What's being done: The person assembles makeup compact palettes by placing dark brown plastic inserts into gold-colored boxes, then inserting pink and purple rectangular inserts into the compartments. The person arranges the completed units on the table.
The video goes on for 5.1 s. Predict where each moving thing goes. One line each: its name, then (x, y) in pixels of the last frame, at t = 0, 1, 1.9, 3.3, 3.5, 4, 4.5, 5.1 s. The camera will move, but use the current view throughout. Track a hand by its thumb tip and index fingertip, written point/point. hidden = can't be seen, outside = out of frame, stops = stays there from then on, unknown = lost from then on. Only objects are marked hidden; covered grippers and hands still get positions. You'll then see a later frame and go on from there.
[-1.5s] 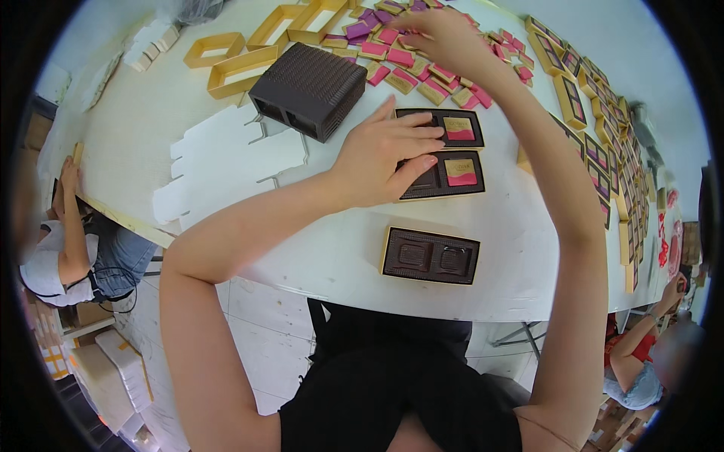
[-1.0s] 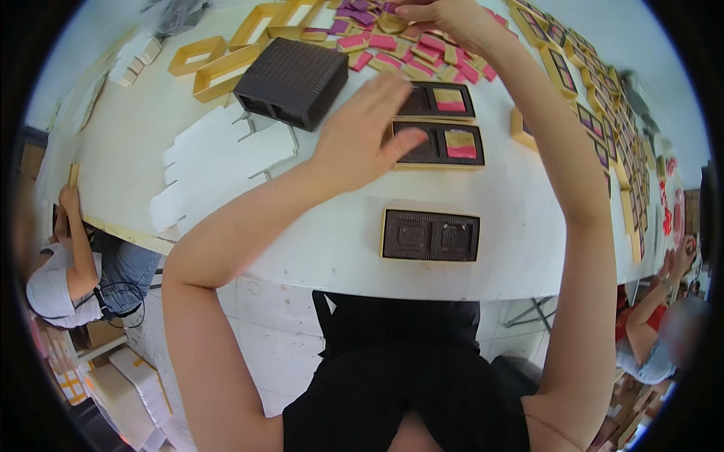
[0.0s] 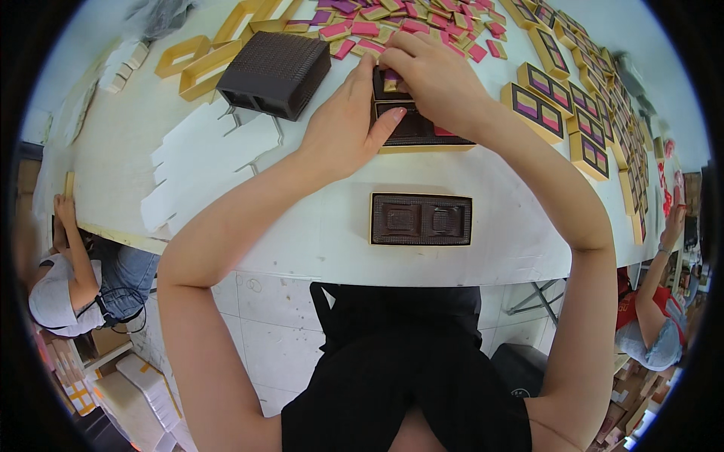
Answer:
gold box with dark brown tray: (412, 86) (416, 83) (437, 88) (445, 106) (506, 161) (564, 121) (575, 124) (575, 124)
gold box with dark brown tray: (423, 130) (423, 130) (444, 136) (434, 154) (490, 207) (563, 150) (581, 157) (581, 157)
gold box with dark brown tray: (421, 219) (421, 219) (421, 219) (421, 240) (417, 254) (498, 165) (490, 162) (490, 162)
purple and gold insert: (394, 82) (395, 89) (421, 89) (430, 108) (491, 157) (557, 115) (564, 115) (564, 115)
purple and gold insert: hidden hidden hidden (423, 155) (477, 204) (554, 145) (571, 147) (571, 147)
left hand: (400, 114)/(365, 57) (406, 125)/(396, 78) (397, 240)/(409, 166) (401, 242)/(420, 239) (398, 248)/(421, 246) (480, 167)/(501, 137) (370, 1)/outside (510, 165)/(507, 150)
right hand: (404, 78)/(383, 61) (419, 88)/(412, 70) (486, 14)/outside (428, 158)/(428, 108) (477, 199)/(491, 156) (565, 139)/(565, 118) (579, 154)/(582, 141) (562, 159)/(570, 149)

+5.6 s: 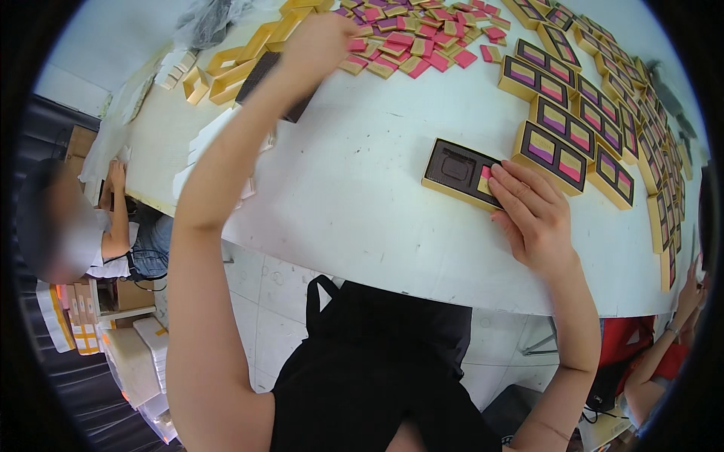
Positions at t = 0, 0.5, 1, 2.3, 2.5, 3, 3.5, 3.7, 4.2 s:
gold box with dark brown tray: (469, 176) (471, 174) (472, 171) (478, 172) (476, 169) (505, 106) (505, 91) stops
pink and gold insert: (489, 181) (489, 177) (487, 172) (488, 174) (488, 170) (503, 136) (515, 102) stops
purple and gold insert: hidden hidden (418, 71) (469, 172) (467, 165) (486, 115) (499, 73) stops
left hand: (346, 44)/(355, 36) (377, 24)/(387, 13) (411, 62)/(425, 56) (442, 191)/(472, 162) (441, 181)/(479, 160) (514, 140)/(539, 107) (343, 86)/(355, 44) (292, 115)/(296, 59) (347, 232)/(375, 173)
right hand: (498, 213)/(495, 180) (504, 207)/(500, 176) (501, 203)/(500, 176) (506, 206)/(500, 175) (500, 208)/(498, 178) (545, 164)/(575, 129) (573, 154)/(597, 122) (563, 162)/(584, 129) (570, 254)/(585, 239)

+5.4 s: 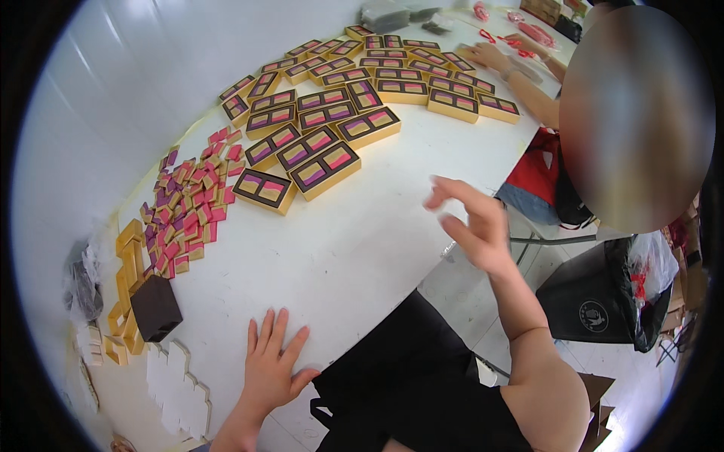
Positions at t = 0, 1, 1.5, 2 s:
stack of clear plastic sheets: (388, 19) (385, 14) (382, 18) (416, 21)
left hand: (320, 372)/(304, 330) (316, 400)/(315, 379) (322, 416)/(327, 397) (313, 410)/(322, 392)
right hand: (450, 228)/(440, 192) (384, 12)/(387, 20) (392, 11)/(388, 25) (420, 19)/(420, 25)

